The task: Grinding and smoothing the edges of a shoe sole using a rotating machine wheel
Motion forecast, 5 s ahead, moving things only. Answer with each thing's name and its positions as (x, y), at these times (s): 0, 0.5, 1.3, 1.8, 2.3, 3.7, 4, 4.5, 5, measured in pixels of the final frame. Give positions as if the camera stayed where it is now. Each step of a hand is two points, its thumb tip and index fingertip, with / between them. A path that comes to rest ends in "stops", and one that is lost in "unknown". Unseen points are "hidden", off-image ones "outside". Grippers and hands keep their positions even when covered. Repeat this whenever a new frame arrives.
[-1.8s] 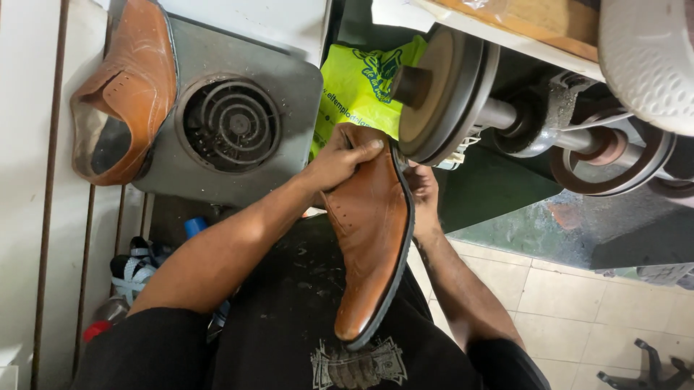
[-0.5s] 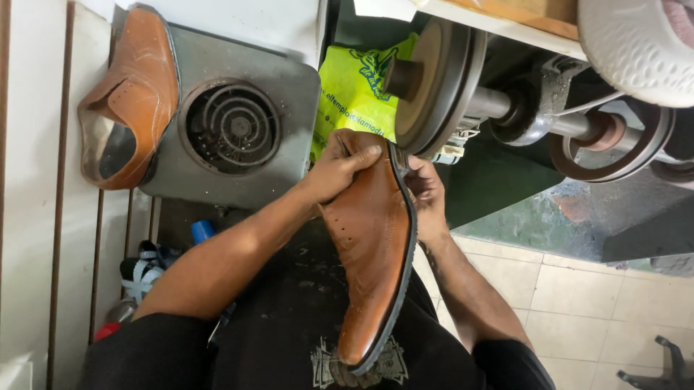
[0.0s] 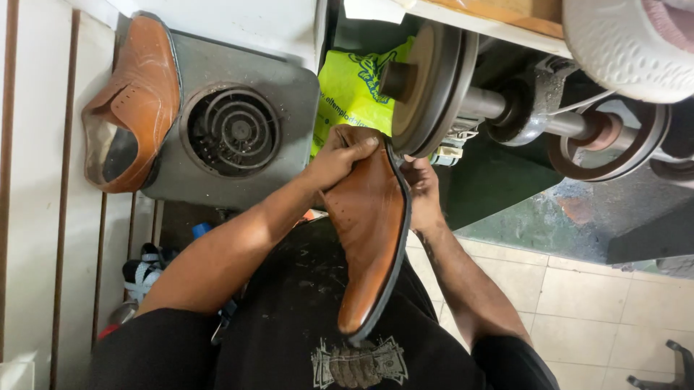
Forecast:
brown leather dress shoe: (370, 227) (369, 223) (368, 239) (373, 226) (368, 208) (358, 241) (352, 227) (350, 223) (350, 217)
left hand: (393, 137)/(374, 134) (381, 141)/(361, 138) (376, 149)/(361, 149) (390, 140)/(374, 142) (383, 137)/(374, 150) (375, 162)/(367, 145) (382, 162)/(370, 141) (380, 171)/(369, 137) (379, 162)/(370, 132)
right hand: (385, 174)/(396, 161) (389, 172)/(401, 162) (392, 177)/(395, 157) (387, 163)/(395, 154) (378, 164)/(387, 152) (389, 198)/(406, 167) (384, 189)/(404, 159) stops

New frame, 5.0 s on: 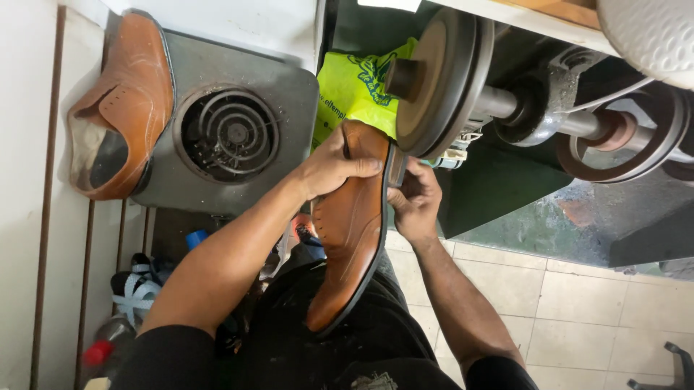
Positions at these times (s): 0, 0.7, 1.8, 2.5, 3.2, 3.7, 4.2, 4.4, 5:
brown leather dress shoe: (351, 222) (354, 220) (374, 220) (372, 251) (388, 239) (385, 241) (373, 228) (374, 222) (371, 239)
left hand: (382, 164)/(372, 133) (389, 157)/(377, 132) (398, 140)/(393, 139) (396, 159)/(388, 155) (412, 145)/(396, 141) (407, 155)/(395, 153) (391, 143)/(392, 151) (390, 138)/(390, 147) (397, 149)/(386, 146)
right hand: (386, 191)/(406, 163) (390, 185)/(409, 161) (392, 175)/(409, 175) (394, 192)/(410, 168) (405, 175)/(413, 159) (401, 175)/(408, 158) (386, 176)/(400, 165) (389, 174)/(405, 166) (388, 185)/(403, 164)

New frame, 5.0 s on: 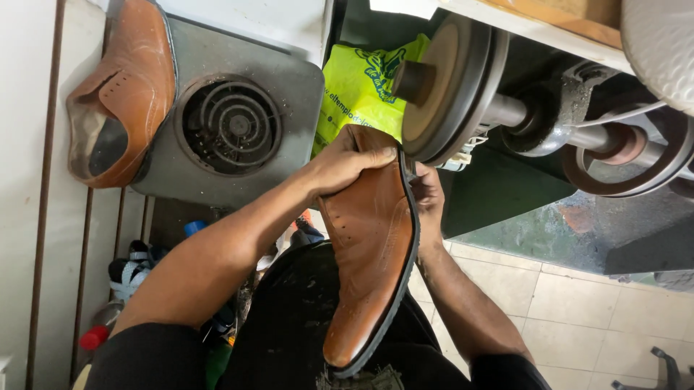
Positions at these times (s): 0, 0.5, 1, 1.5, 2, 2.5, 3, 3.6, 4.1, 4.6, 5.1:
brown leather dress shoe: (371, 242) (373, 223) (372, 220) (374, 219) (371, 237) (375, 237) (363, 251) (359, 247) (364, 241) (363, 243) (371, 232)
left hand: (402, 154)/(390, 148) (396, 143)/(393, 149) (404, 139)/(392, 143) (393, 136)/(391, 143) (401, 149)/(390, 146) (398, 151)/(396, 153) (398, 172)/(378, 156) (387, 183)/(376, 153) (397, 164)/(382, 148) (383, 164)/(369, 154) (396, 152)/(381, 143)
right hand: (391, 189)/(406, 168) (391, 175)/(408, 167) (389, 167)/(391, 165) (403, 168)/(410, 180) (400, 187)/(419, 175) (389, 175)/(412, 166) (397, 197)/(413, 176) (397, 205)/(417, 176) (392, 189)/(407, 164) (398, 191)/(411, 164) (397, 176)/(407, 159)

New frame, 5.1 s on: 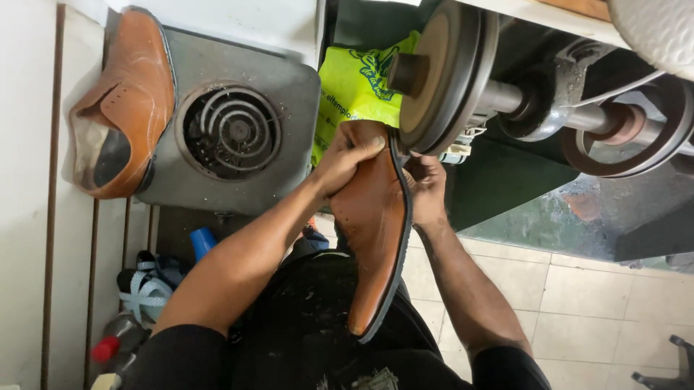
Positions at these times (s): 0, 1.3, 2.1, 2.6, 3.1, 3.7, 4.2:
brown leather dress shoe: (374, 224) (365, 189) (361, 194) (367, 196) (361, 193) stops
left hand: (394, 142)/(379, 135) (380, 200)/(374, 141) (385, 167)/(375, 134) (386, 190)/(381, 145) (382, 178)/(374, 145) (385, 174)/(377, 139) (386, 192)/(383, 140)
right hand: (397, 168)/(406, 150) (390, 199)/(407, 163) (397, 179)/(406, 151) (400, 201)/(414, 170) (395, 184)/(405, 158) (396, 184)/(407, 162) (394, 203)/(413, 174)

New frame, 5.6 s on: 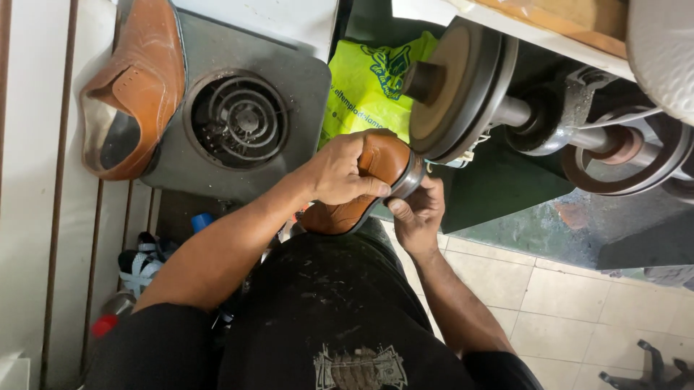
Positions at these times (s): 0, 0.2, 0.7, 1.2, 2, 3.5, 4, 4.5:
left hand: (392, 185)/(398, 141) (390, 185)/(397, 145) (389, 175)/(395, 139) (391, 179)/(395, 143) (388, 165)/(387, 134) (384, 177)/(382, 144) (384, 173)/(383, 142) (382, 162)/(376, 133)
right hand: (394, 200)/(416, 177) (396, 197)/(416, 176) (391, 189)/(410, 168) (394, 189)/(411, 169) (395, 175)/(407, 158) (398, 188)/(409, 165) (399, 184)/(409, 163) (399, 174)/(411, 158)

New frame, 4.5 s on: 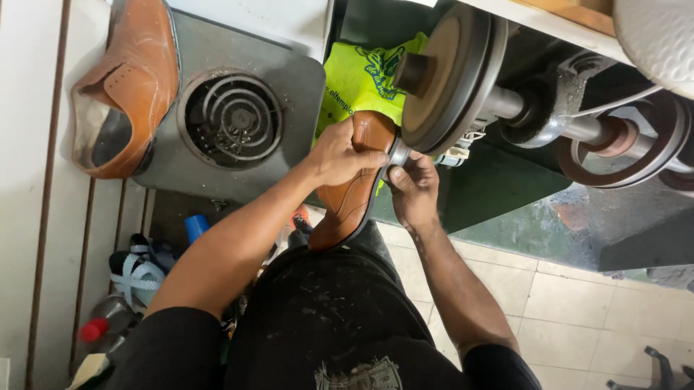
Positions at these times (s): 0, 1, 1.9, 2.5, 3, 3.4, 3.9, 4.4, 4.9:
brown leather dress shoe: (351, 186) (349, 188) (371, 198) (376, 195) (427, 199) (431, 182) (422, 183) (428, 189) (423, 189)
left hand: (376, 157)/(370, 129) (389, 143)/(379, 127) (385, 201)/(374, 147) (395, 219)/(361, 155) (397, 205)/(397, 185) (402, 194)/(407, 162) (405, 172)/(404, 152) (413, 186)/(415, 166) (409, 183)/(406, 161)
right hand: (393, 170)/(405, 154) (398, 162)/(397, 150) (395, 211)/(404, 178) (385, 218)/(410, 172) (390, 223)/(434, 176) (402, 198)/(439, 156) (391, 195)/(410, 169) (398, 204)/(421, 175) (394, 202)/(408, 187)

